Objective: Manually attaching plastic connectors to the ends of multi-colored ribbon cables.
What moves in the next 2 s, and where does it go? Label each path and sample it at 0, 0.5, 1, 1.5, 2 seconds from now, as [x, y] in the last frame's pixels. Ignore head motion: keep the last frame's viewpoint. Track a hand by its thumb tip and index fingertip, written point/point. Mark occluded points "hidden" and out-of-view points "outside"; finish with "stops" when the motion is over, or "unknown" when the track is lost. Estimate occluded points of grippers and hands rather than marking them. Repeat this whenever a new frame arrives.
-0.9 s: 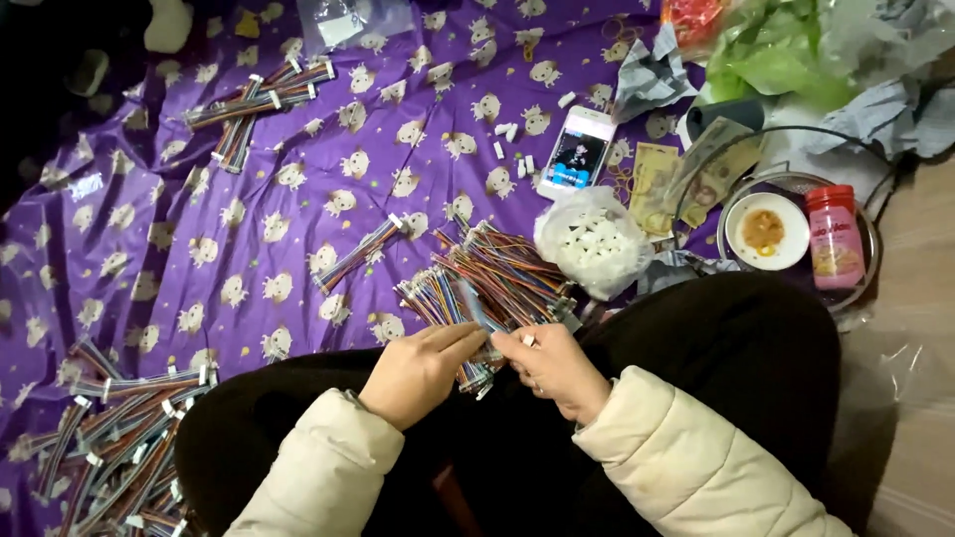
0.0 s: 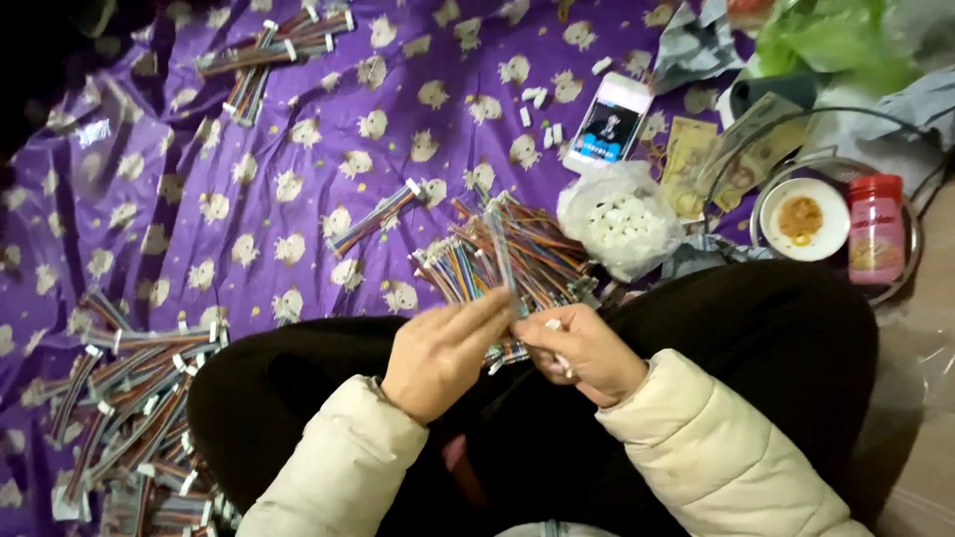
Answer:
multi-colored ribbon cable: [504, 268] [480, 278] [481, 367] [490, 377] [501, 363]
bunch of small white plastic connectors: [555, 327] [543, 335] [569, 306] [570, 315] [575, 319]
left hand: [488, 323]/[505, 302] [519, 308]/[513, 328] [512, 299]/[513, 319] [530, 329]/[534, 342] [525, 327]/[531, 327]
right hand: [516, 327]/[533, 354] [499, 351]/[509, 352] [530, 302]/[521, 300] [509, 314]/[513, 303] [528, 310]/[531, 307]

